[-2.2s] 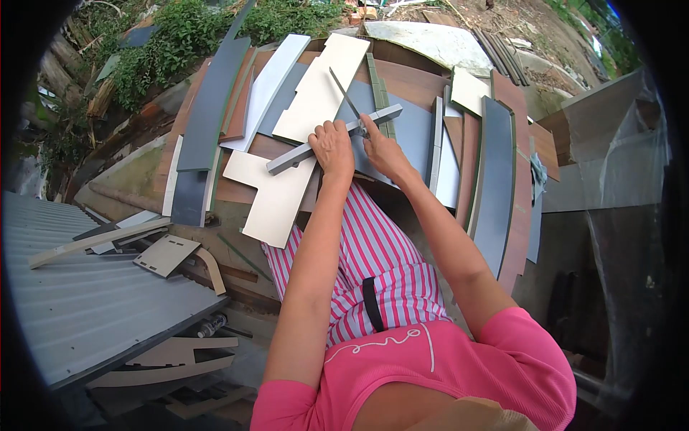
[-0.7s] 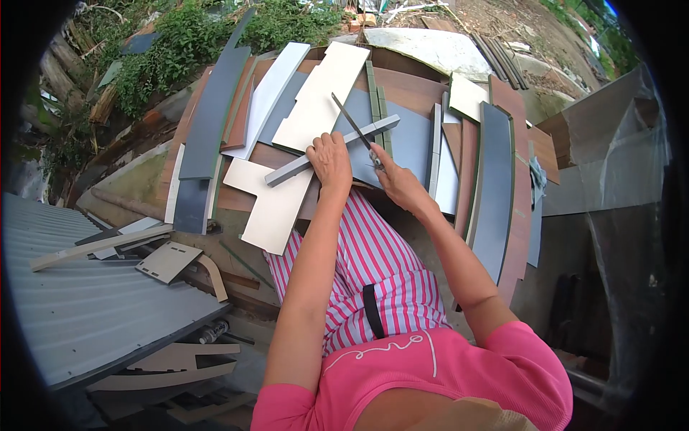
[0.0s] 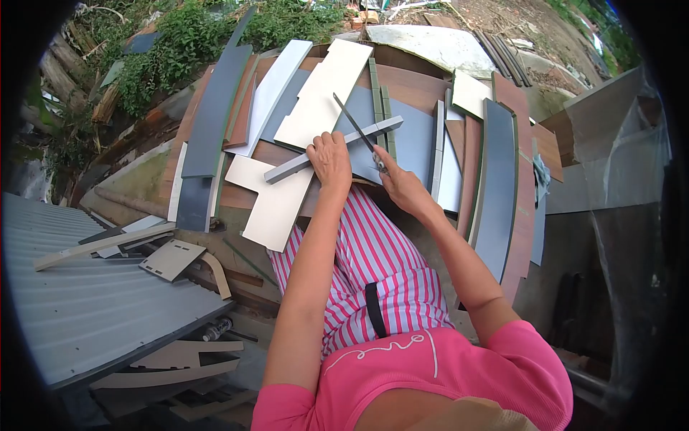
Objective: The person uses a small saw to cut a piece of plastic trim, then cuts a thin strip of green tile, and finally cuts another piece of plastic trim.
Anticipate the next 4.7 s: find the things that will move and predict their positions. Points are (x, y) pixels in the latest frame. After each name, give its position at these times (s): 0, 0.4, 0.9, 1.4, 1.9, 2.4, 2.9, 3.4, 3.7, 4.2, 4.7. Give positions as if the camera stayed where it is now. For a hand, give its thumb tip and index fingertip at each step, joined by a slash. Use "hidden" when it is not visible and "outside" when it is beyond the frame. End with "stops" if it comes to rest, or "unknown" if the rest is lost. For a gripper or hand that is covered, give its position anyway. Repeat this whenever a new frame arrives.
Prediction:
small hand saw: (365, 139) (365, 141) (359, 136) (371, 158) (347, 123) (368, 152) (355, 136) (355, 136) (350, 129) (365, 149) (363, 153)
right hand: (382, 177)/(381, 146) (382, 183)/(380, 151) (380, 173)/(376, 142) (389, 201)/(387, 168) (361, 156)/(359, 127) (388, 194)/(385, 162) (373, 173)/(369, 143) (376, 173)/(372, 143) (367, 166)/(364, 136) (387, 188)/(384, 157) (384, 195)/(380, 162)

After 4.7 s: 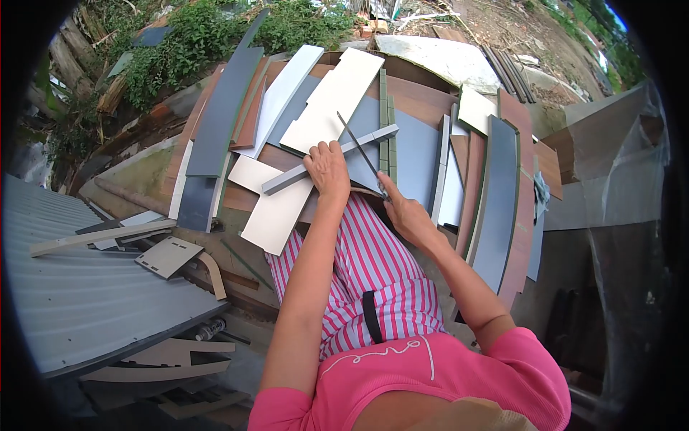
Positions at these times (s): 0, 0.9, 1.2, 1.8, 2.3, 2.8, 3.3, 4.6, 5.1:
small hand saw: (369, 163) (376, 176) (361, 151) (364, 145) (367, 151) (381, 176) (361, 142) (384, 181) (360, 145)
left hand: (334, 154)/(334, 151) (335, 156)/(335, 153) (336, 157)/(335, 154) (346, 162)/(345, 160) stops
right hand: (388, 205)/(386, 173) (393, 218)/(392, 184) (380, 188)/(376, 156) (377, 185)/(377, 154) (385, 190)/(383, 160) (397, 217)/(396, 183) (376, 181)/(375, 151) (403, 226)/(400, 192) (377, 182)/(375, 152)

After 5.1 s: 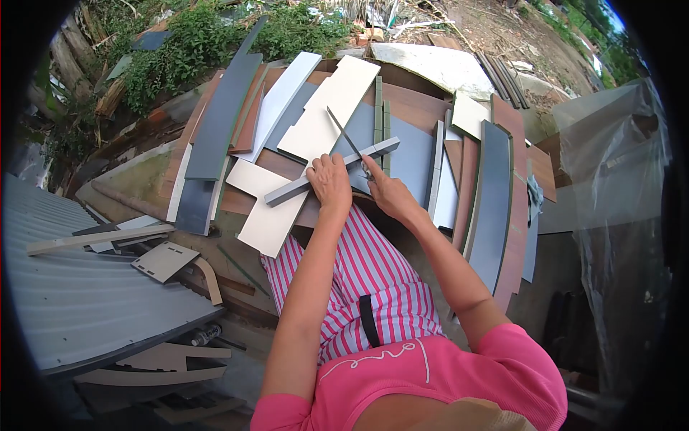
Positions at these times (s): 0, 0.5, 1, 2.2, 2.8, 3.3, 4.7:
small hand saw: (355, 150) (377, 182) (363, 160) (381, 186) (399, 152) (395, 164) (370, 138)
long gray trim strip: (333, 169) (332, 170) (332, 169) hidden (331, 168) (320, 143) (325, 152)
right hand: (372, 186)/(370, 157) (396, 225)/(395, 191) (380, 200)/(378, 169) (402, 228)/(401, 196) (411, 200)/(416, 174) (406, 205)/(412, 177) (386, 181)/(386, 152)

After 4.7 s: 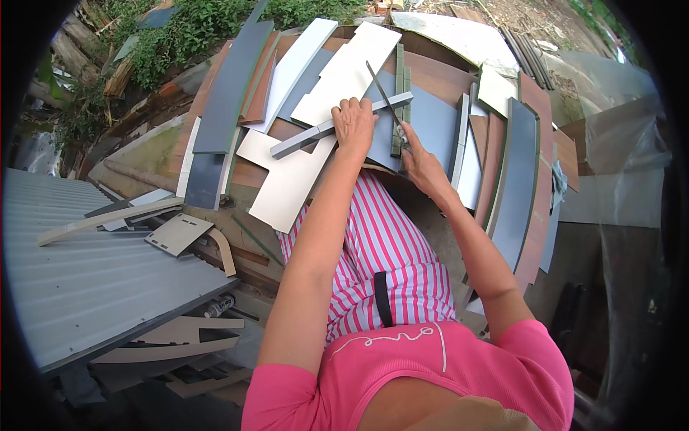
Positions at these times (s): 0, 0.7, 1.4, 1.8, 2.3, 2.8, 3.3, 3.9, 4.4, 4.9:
small hand saw: (391, 109) (387, 104) (402, 125) (399, 121) (391, 108) (406, 139) (390, 111) (384, 102) (404, 135) (395, 119)
right hand: (407, 155)/(408, 124) (404, 149)/(404, 118) (420, 170)/(421, 138) (421, 167)/(419, 135) (407, 151)/(407, 122) (424, 186)/(425, 152) (410, 158)/(410, 126) (401, 146)/(401, 115) (421, 180)/(422, 146) (413, 164)/(412, 132)

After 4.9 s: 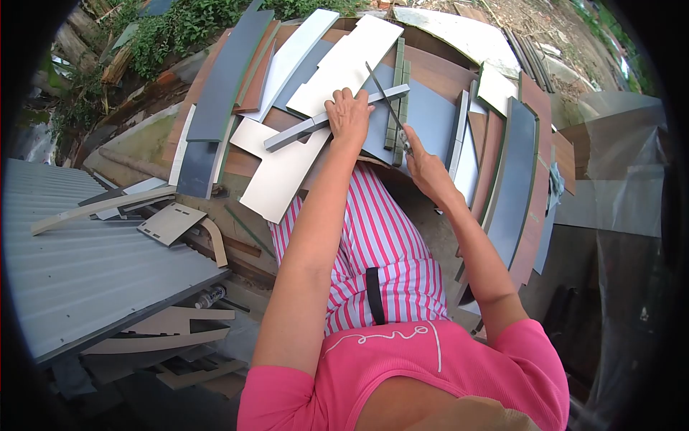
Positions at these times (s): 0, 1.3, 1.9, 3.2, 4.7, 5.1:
small hand saw: (393, 112) (393, 111) (404, 136) (391, 115) (383, 111) (394, 136)
long gray trim strip: (337, 115) (336, 116) (335, 116) (333, 116) (324, 114) (323, 114)
left hand: (371, 108)/(362, 100) (369, 107)/(360, 100) (368, 108)/(359, 100) (365, 107)/(355, 99) (357, 104)/(347, 97) (356, 103)/(346, 96)
right hand: (409, 159)/(409, 125) (412, 159)/(412, 126) (422, 188)/(424, 154) (411, 163)/(410, 130) (404, 158)/(401, 125) (414, 187)/(414, 152)

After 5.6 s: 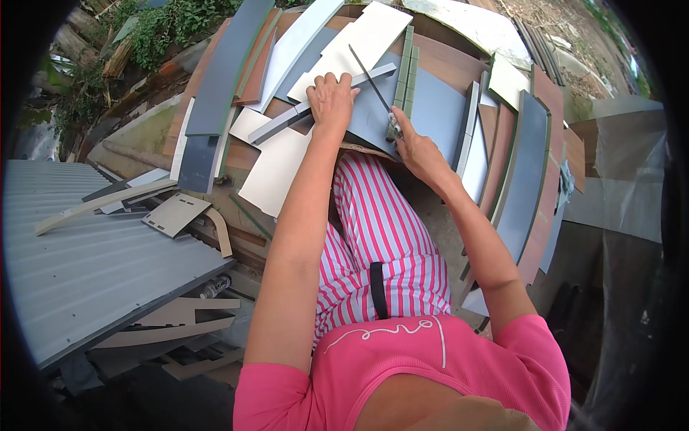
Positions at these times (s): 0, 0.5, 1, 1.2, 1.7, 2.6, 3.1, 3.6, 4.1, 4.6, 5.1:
small hand saw: (380, 96) (393, 114) (388, 111) (395, 127) (373, 92) (364, 84) (383, 112) (371, 93) (373, 96) (386, 119) (359, 75)
right hand: (402, 142)/(400, 108) (415, 165)/(413, 129) (410, 164)/(410, 128) (416, 179)/(417, 143) (395, 135)/(394, 102) (386, 124)/(385, 96) (408, 162)/(407, 127) (393, 137)/(393, 107) (394, 136)/(395, 107) (408, 171)/(409, 139) (378, 115)/(379, 89)

